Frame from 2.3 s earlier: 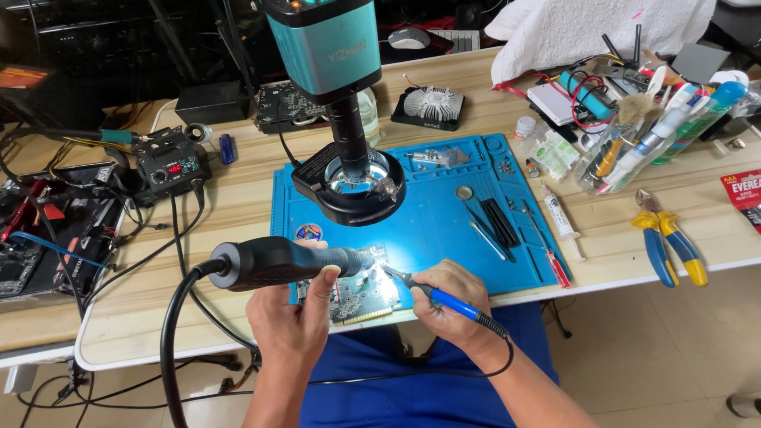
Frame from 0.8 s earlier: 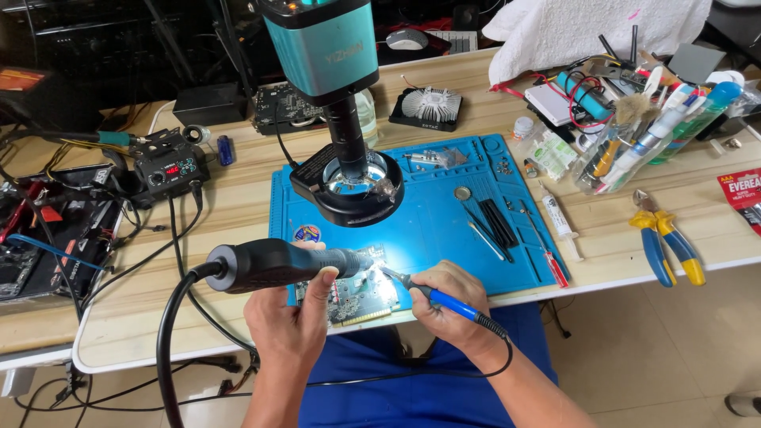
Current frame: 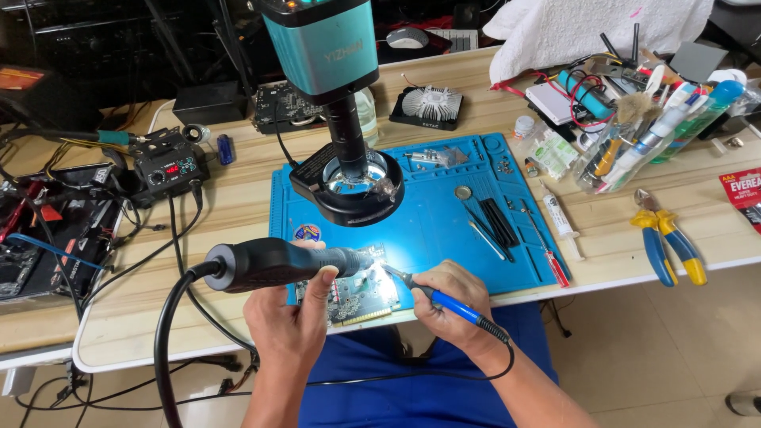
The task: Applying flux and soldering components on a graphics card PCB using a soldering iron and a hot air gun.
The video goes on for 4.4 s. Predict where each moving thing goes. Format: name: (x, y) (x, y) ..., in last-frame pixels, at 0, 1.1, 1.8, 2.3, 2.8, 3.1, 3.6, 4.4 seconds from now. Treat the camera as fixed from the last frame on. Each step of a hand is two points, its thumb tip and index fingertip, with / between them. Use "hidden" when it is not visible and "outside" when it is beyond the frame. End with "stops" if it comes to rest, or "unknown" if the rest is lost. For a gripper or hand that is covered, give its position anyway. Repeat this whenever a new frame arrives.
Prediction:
black and grey hot air gun: (285, 263) (282, 264) (283, 264) (263, 272) (267, 272) (271, 272) (271, 271) (248, 294)
left hand: (328, 271)/(316, 256) (330, 269)/(315, 253) (328, 270)/(314, 252) (313, 273)/(296, 253) (317, 273)/(302, 255) (321, 271)/(305, 255) (321, 271)/(305, 255) (303, 287)/(295, 269)
right hand: (415, 288)/(415, 280) (414, 288)/(414, 280) (413, 290)/(414, 279) (413, 288)/(418, 276) (418, 285)/(421, 279) (415, 287)/(419, 280) (416, 288)/(423, 280) (425, 283)/(429, 272)

